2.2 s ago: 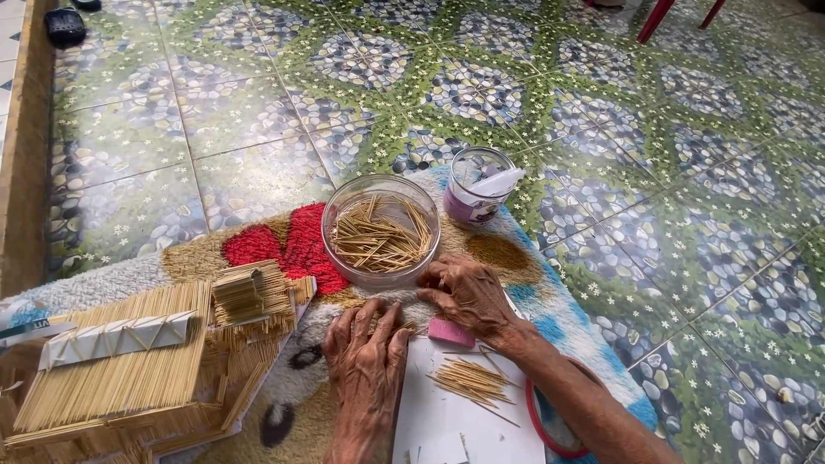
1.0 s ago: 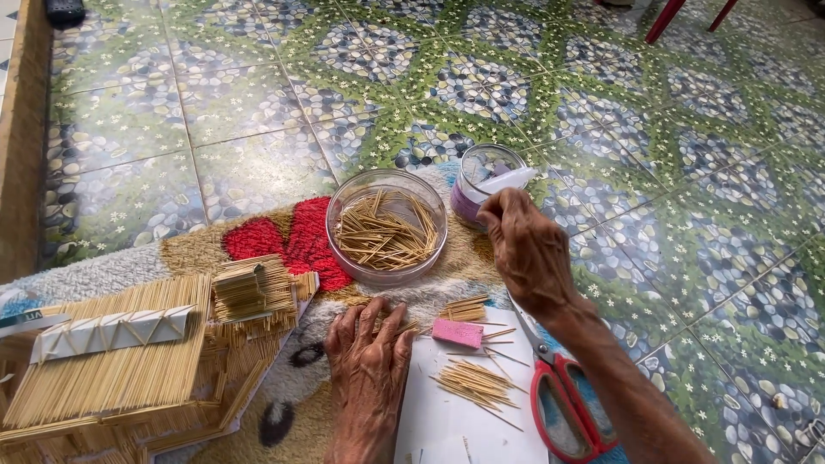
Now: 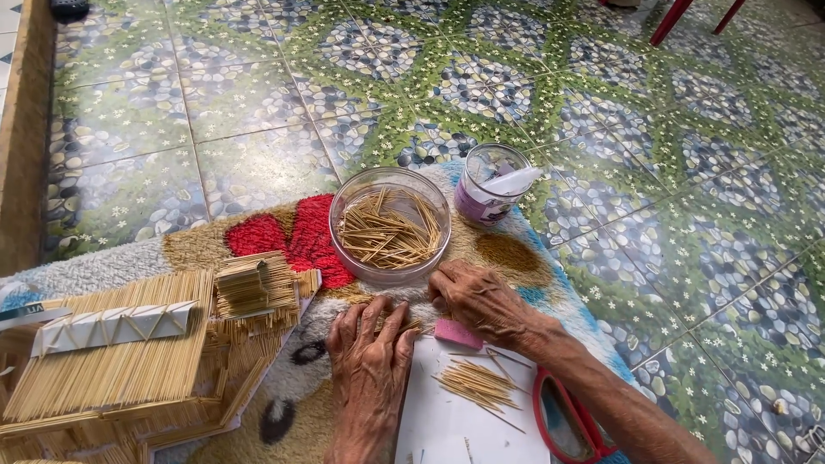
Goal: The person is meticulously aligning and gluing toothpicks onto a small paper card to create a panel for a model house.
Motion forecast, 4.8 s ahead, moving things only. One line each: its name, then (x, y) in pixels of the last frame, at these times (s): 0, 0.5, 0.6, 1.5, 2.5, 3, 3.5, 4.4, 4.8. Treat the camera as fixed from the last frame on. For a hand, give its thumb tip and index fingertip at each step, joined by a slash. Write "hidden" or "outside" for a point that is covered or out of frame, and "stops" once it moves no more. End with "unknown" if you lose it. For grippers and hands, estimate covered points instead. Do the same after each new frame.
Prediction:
left hand: (413, 332)/(402, 301) (408, 333)/(404, 302) (408, 332)/(402, 302) (396, 336)/(401, 302) (402, 333)/(400, 306) (404, 339)/(397, 302) (401, 337)/(395, 305) (385, 325)/(378, 291) (328, 320)/(342, 300)
right hand: (438, 296)/(441, 298) (493, 167)/(494, 166) (516, 155)/(493, 138) (432, 311)/(431, 316) (414, 150)/(408, 155) (410, 165)/(411, 174) (404, 158)/(407, 163) (454, 305)/(449, 298) (450, 327)/(448, 323)

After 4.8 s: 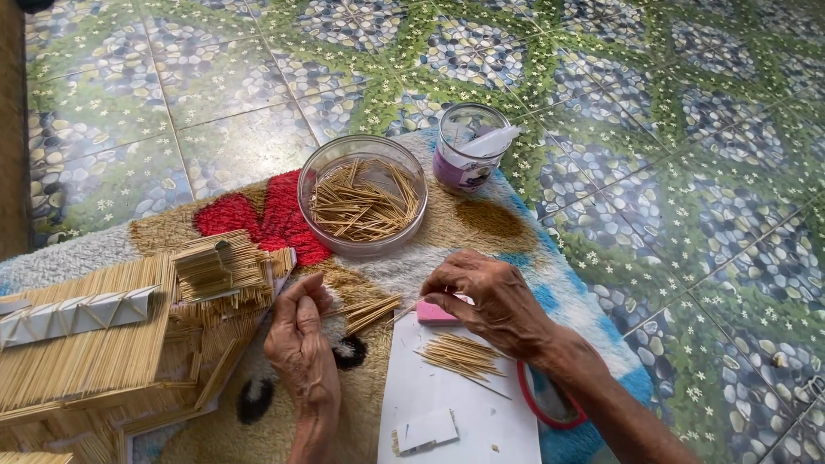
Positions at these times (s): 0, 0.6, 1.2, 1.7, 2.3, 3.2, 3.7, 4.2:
small bunch of toothpicks: (371, 312) (369, 314) (358, 316) (449, 257) stops
left hand: (303, 300)/(316, 279) (307, 300)/(318, 280) (304, 301)/(316, 279) (308, 298)/(320, 279) (318, 294)/(329, 278) (341, 293)/(337, 297) stops
right hand: (428, 300)/(426, 295) (379, 308)/(380, 299) (365, 318)/(371, 305) (462, 264)/(458, 257) (465, 244)/(467, 245) (495, 320)/(500, 313) (512, 213)/(521, 212) (471, 140)/(467, 131)

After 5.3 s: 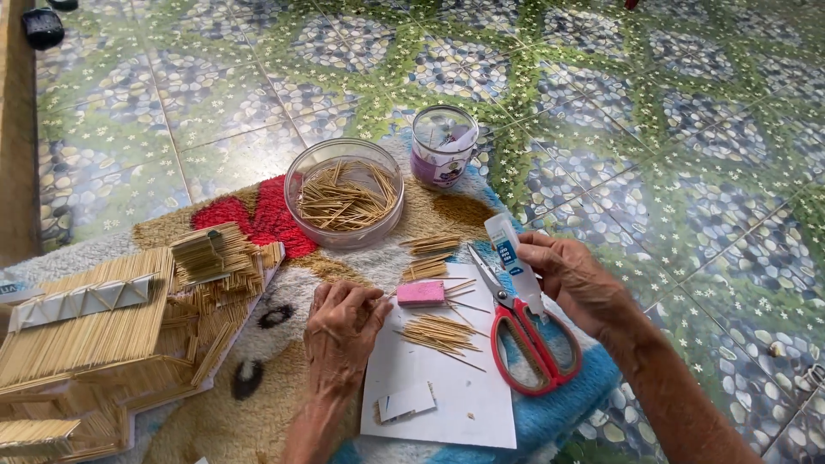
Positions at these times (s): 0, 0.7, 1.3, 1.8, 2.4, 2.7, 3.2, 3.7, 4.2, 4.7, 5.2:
small white glue bottle with blue label: (513, 262) (565, 356) (564, 381) (506, 357) (446, 354) (440, 355) (421, 361) (424, 364) (428, 373) (428, 368) (445, 366)
single short toothpick: hidden hidden hidden (389, 402) (387, 414) (387, 418) (391, 424) stops
left hand: (390, 303)/(376, 296) (448, 353)/(442, 352) (473, 360)/(473, 363) (378, 420)/(381, 409) (373, 432)/(374, 420) (364, 442)/(376, 429) (373, 444)/(376, 438) (375, 445)/(378, 432) (374, 444)/(379, 439) (373, 445)/(380, 443) (366, 448)/(379, 440)
right hand: (517, 250)/(501, 243) (579, 343)/(564, 325) (576, 372)/(545, 357) (523, 354)/(498, 325) (442, 376)/(446, 336) (431, 371)/(448, 340) (405, 383)/(425, 350) (411, 387)/(423, 365) (416, 395)/(429, 384) (415, 392)/(426, 378) (434, 385)/(443, 373)

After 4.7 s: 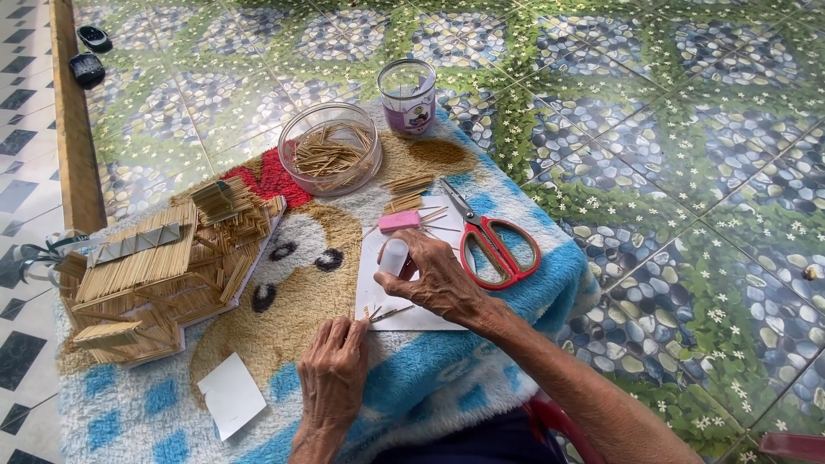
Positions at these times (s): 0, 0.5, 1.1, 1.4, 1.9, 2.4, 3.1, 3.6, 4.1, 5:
small white glue bottle with blue label: (392, 262) (406, 259) (408, 257) (399, 261) (405, 267) (415, 279) (420, 281) (416, 281) (421, 277) (437, 273)
right hand: (379, 276)/(387, 267) (393, 270)/(401, 262) (395, 272)/(401, 260) (388, 277)/(390, 263) (395, 289)/(395, 266) (409, 292)/(390, 280) (422, 291)/(400, 286) (414, 291)/(394, 286) (424, 285)/(400, 283) (438, 281)/(418, 278)

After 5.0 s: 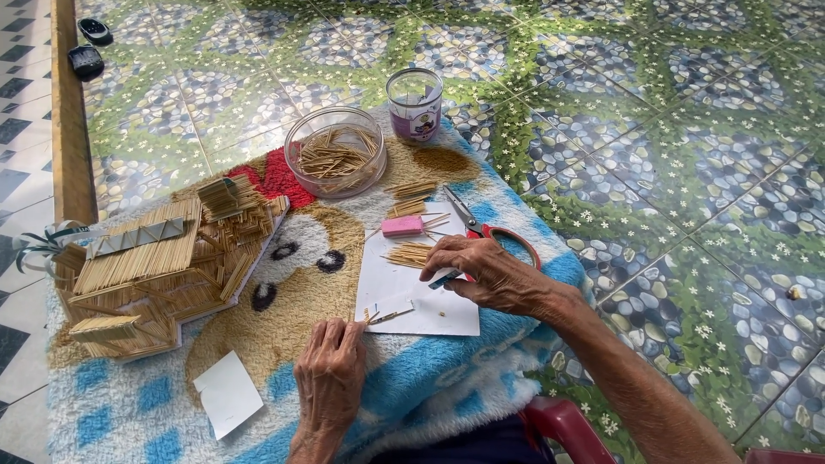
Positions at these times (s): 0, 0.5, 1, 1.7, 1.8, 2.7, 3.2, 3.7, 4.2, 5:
small white glue bottle with blue label: (443, 277) (434, 284) (423, 292) (417, 293) (413, 297) (410, 305) (410, 304) (417, 300) (432, 293) (438, 290)
right hand: (444, 286)/(424, 281) (436, 294)/(415, 288) (424, 302)/(402, 296) (415, 304)/(396, 297) (411, 307)/(392, 301) (414, 313)/(390, 304) (414, 311)/(391, 304) (421, 308)/(399, 302) (436, 303)/(415, 298) (443, 300)/(420, 291)

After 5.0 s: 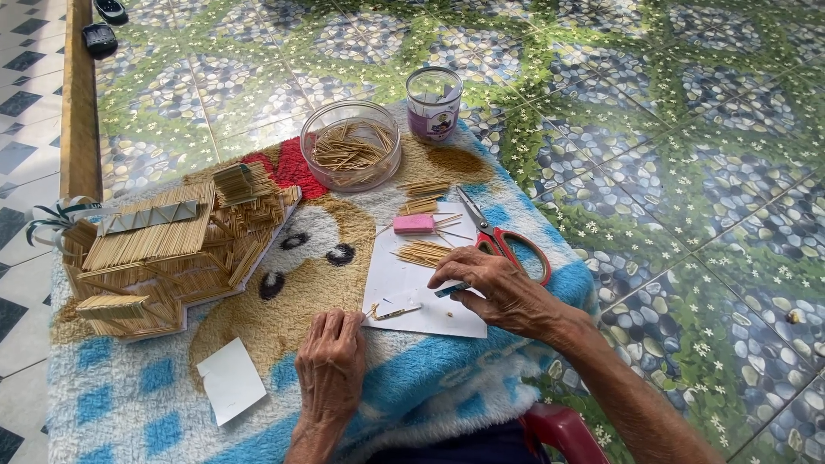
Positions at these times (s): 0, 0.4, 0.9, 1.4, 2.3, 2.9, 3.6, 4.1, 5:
small white glue bottle with blue label: (450, 287) (451, 289) (440, 287) (442, 284) (425, 287) (441, 153) (474, 96) (474, 99) (479, 110)
right hand: (454, 298)/(432, 288) (456, 298)/(434, 289) (445, 295)/(423, 285) (446, 291)/(424, 281) (430, 292)/(407, 288) (442, 164)/(435, 141) (487, 109)/(479, 87) (484, 112)/(476, 89) (488, 119)/(480, 98)

